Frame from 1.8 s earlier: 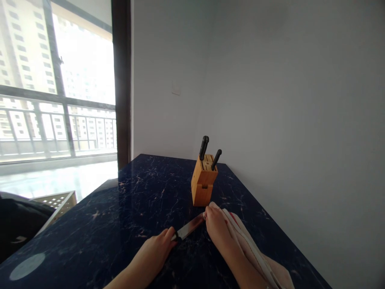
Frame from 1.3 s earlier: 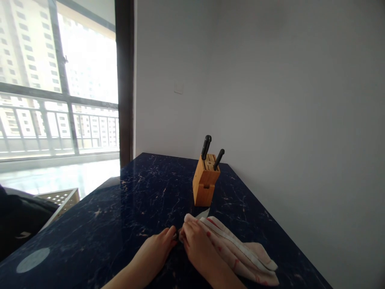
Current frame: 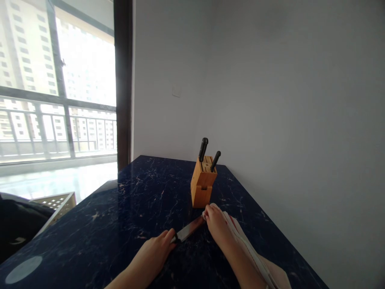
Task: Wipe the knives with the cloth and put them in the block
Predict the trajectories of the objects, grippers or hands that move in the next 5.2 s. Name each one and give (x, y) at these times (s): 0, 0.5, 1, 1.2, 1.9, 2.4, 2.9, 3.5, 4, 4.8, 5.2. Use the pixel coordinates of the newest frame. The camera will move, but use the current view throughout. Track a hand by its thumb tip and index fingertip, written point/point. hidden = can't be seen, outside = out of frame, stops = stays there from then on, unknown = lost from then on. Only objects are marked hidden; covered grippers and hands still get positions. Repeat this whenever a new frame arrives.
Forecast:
large kitchen knife with black and steel handle: (187, 230) (183, 233) (189, 227) (184, 232) (168, 197) (183, 207) (179, 219) (180, 230) (177, 236) (176, 235) (178, 233)
pale pink cloth with red pattern: (251, 253) (241, 252) (232, 252) (243, 254) (251, 248) (249, 248) (254, 255) (236, 253) (230, 252) stops
left hand: (174, 241)/(176, 240) (173, 242)/(175, 242) (173, 243)/(177, 241) (173, 241)/(176, 238) (158, 212)/(165, 226) (172, 225)/(173, 235) (168, 229)/(164, 240) (172, 240)/(172, 239) (173, 240)/(174, 238) (172, 241)/(174, 237) (171, 241)/(174, 234)
right hand: (210, 214)/(205, 218) (194, 233)/(187, 234) (185, 235)/(178, 238) (195, 225)/(189, 227) (211, 209)/(207, 209) (206, 218)/(202, 217) (209, 218)/(205, 220) (189, 228)/(184, 227) (186, 231)/(181, 231) (185, 235)/(179, 237) (185, 238)/(180, 241)

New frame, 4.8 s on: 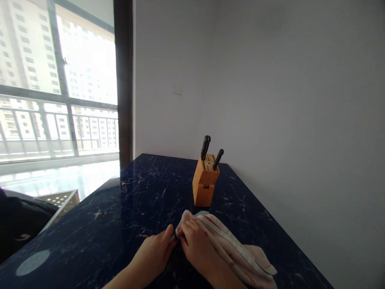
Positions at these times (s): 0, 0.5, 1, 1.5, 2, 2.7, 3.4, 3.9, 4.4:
large kitchen knife with black and steel handle: (178, 234) (180, 231) (177, 234) (181, 232) (179, 234) (185, 228) stops
pale pink cloth with red pattern: (232, 250) (233, 249) (232, 250) (232, 252) (231, 250) (250, 254) (256, 259) stops
right hand: (186, 233)/(180, 236) (187, 237)/(181, 239) (185, 236)/(181, 239) (186, 238)/(181, 241) (186, 231)/(181, 233) (204, 214)/(199, 217) (216, 213)/(208, 215) (215, 215)/(209, 214) (213, 218)/(206, 218)

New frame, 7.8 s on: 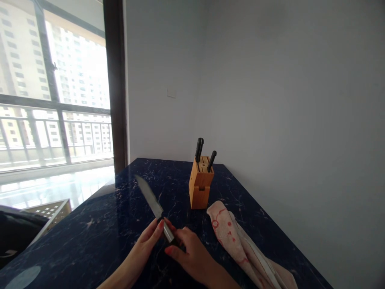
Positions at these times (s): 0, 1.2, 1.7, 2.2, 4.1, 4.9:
large kitchen knife with black and steel handle: (156, 209) (155, 221) (157, 227) (157, 231) (159, 231) (156, 227)
pale pink cloth with red pattern: (247, 249) (255, 254) (222, 241) (222, 241) (227, 243) (242, 247)
left hand: (163, 223)/(171, 222) (162, 222)/(158, 238) (168, 227)/(167, 239) (166, 228)/(163, 246) (168, 227)/(163, 248) (161, 222)/(158, 236)
right hand: (167, 250)/(166, 239) (211, 214)/(206, 217) (183, 229)/(177, 231) (186, 233)/(180, 231) (195, 238)/(188, 234) (183, 233)/(182, 226)

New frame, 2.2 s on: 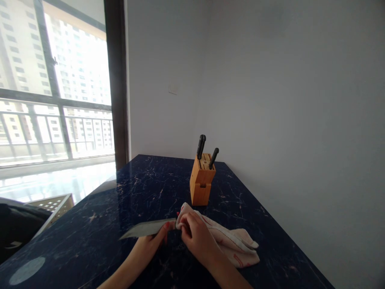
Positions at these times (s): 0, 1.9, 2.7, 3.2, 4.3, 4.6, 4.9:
large kitchen knife with black and steel handle: (158, 226) (161, 226) (158, 222) (162, 214) (163, 218) stops
pale pink cloth with red pattern: (224, 238) (229, 239) (243, 244) (243, 244) (231, 240) (224, 238) (223, 238)
left hand: (168, 223)/(164, 241) (170, 223)/(164, 243) (162, 217)/(159, 231) (164, 214)/(170, 208) (167, 217)/(170, 210) unknown
right hand: (187, 229)/(181, 227) (196, 233)/(189, 230) (184, 229)/(183, 222) (188, 222)/(187, 233) (190, 221)/(188, 222) (184, 224)/(180, 226) (183, 225)/(178, 226)

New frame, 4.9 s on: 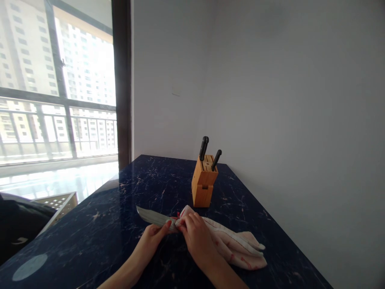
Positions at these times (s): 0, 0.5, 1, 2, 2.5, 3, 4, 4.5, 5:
large kitchen knife with black and steel handle: (164, 221) (162, 219) (167, 220) (241, 156) (215, 162) stops
pale pink cloth with red pattern: (226, 241) (237, 245) (230, 245) (230, 245) (230, 245) (230, 245) (224, 245) (241, 269) (222, 263)
left hand: (174, 223)/(179, 222) (164, 216)/(169, 218) (161, 218)/(166, 216) (164, 222)/(171, 226) (164, 222)/(173, 225) (173, 233)/(179, 232) (188, 215)/(194, 214) (178, 229)/(189, 231) (159, 256)/(177, 258)
right hand: (185, 227)/(180, 227) (194, 227)/(192, 229) (181, 241)/(184, 211) (255, 143)/(254, 149) (223, 143)/(220, 151) (233, 218)/(231, 221) (264, 255)/(258, 252) unknown

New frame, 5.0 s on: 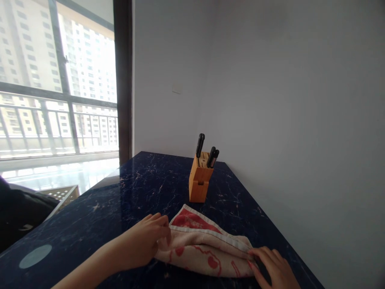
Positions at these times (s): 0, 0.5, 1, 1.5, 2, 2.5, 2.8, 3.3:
pale pink cloth with red pattern: (203, 245) (204, 245) (206, 245) (204, 242) (204, 243) (205, 243) (207, 239) (209, 236)
left hand: (153, 243)/(169, 246) (184, 212)/(184, 209) (182, 214)/(184, 207) (173, 212)/(175, 208) (169, 247)/(169, 234) (167, 244)/(166, 234) (177, 214)/(173, 212) (179, 204)/(177, 203)
right hand: (251, 262)/(249, 255) (262, 264)/(246, 244) (242, 223)/(237, 220) (235, 214)/(231, 210) (234, 226)/(236, 225) (240, 225)/(241, 226) (243, 225)/(245, 226) (246, 226)/(246, 227)

